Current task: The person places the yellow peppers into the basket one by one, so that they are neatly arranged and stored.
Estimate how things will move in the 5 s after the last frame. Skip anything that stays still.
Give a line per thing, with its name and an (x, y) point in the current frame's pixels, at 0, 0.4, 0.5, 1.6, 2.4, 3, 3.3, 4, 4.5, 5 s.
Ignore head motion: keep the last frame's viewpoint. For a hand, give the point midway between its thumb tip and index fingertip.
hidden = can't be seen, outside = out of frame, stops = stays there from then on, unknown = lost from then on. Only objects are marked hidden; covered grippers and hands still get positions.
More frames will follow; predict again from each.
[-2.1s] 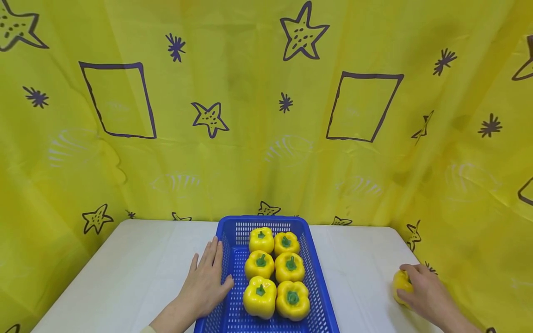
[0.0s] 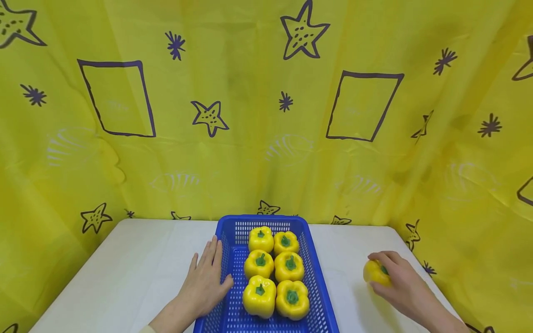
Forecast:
yellow bell pepper: (377, 274) (367, 272) (365, 271) (331, 274) (308, 289) (295, 303) (291, 309) (278, 326) stops
right hand: (375, 272) (364, 270) (361, 270) (326, 279) (303, 293) (287, 307) (283, 315) outside outside outside

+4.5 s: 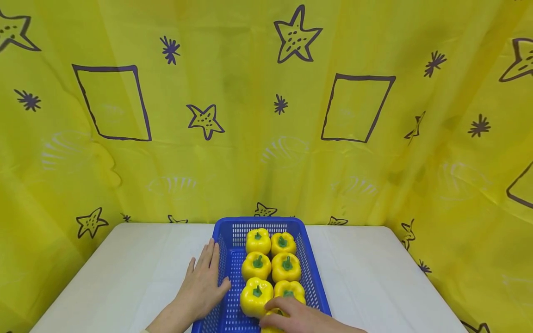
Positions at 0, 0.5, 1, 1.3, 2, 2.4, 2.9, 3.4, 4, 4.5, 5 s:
blue plastic basket: (262, 283) (262, 283) (262, 283) (263, 283) (280, 268) (285, 267) (275, 264) (273, 257) (257, 260) (253, 257) (250, 256)
yellow bell pepper: (273, 326) (272, 327) (290, 320) (290, 320) (290, 320) (290, 320) (290, 320) (290, 320) (290, 320) (290, 320) hidden
yellow bell pepper: (258, 241) (258, 241) (258, 241) (258, 241) (258, 241) (258, 241) (288, 247) (289, 235) (289, 246) (315, 252) (307, 243)
yellow bell pepper: (256, 266) (256, 266) (256, 266) (256, 266) (256, 266) (256, 266) (256, 266) (281, 256) (281, 269) (316, 281) (312, 306)
right hand: outside outside (303, 313) (331, 287) (338, 281) (313, 249) (286, 252) (286, 255) (285, 270) (312, 275) (241, 302)

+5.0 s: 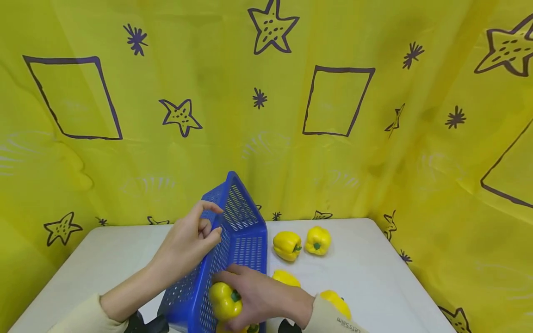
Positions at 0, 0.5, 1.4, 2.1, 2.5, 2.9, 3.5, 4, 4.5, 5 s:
blue plastic basket: (222, 262) (217, 265) (220, 266) (188, 276) (206, 282) (226, 280) stops
yellow bell pepper: (226, 301) (284, 272) (312, 257) (312, 257) (312, 257) (312, 257) (312, 257) (313, 254) (313, 267) (315, 268)
yellow bell pepper: (261, 305) (261, 305) (261, 305) (261, 305) (302, 281) (328, 269) (343, 284) stops
left hand: (226, 222) (222, 220) (226, 220) (152, 239) (152, 276) (175, 271) stops
right hand: (222, 305) (280, 276) unknown

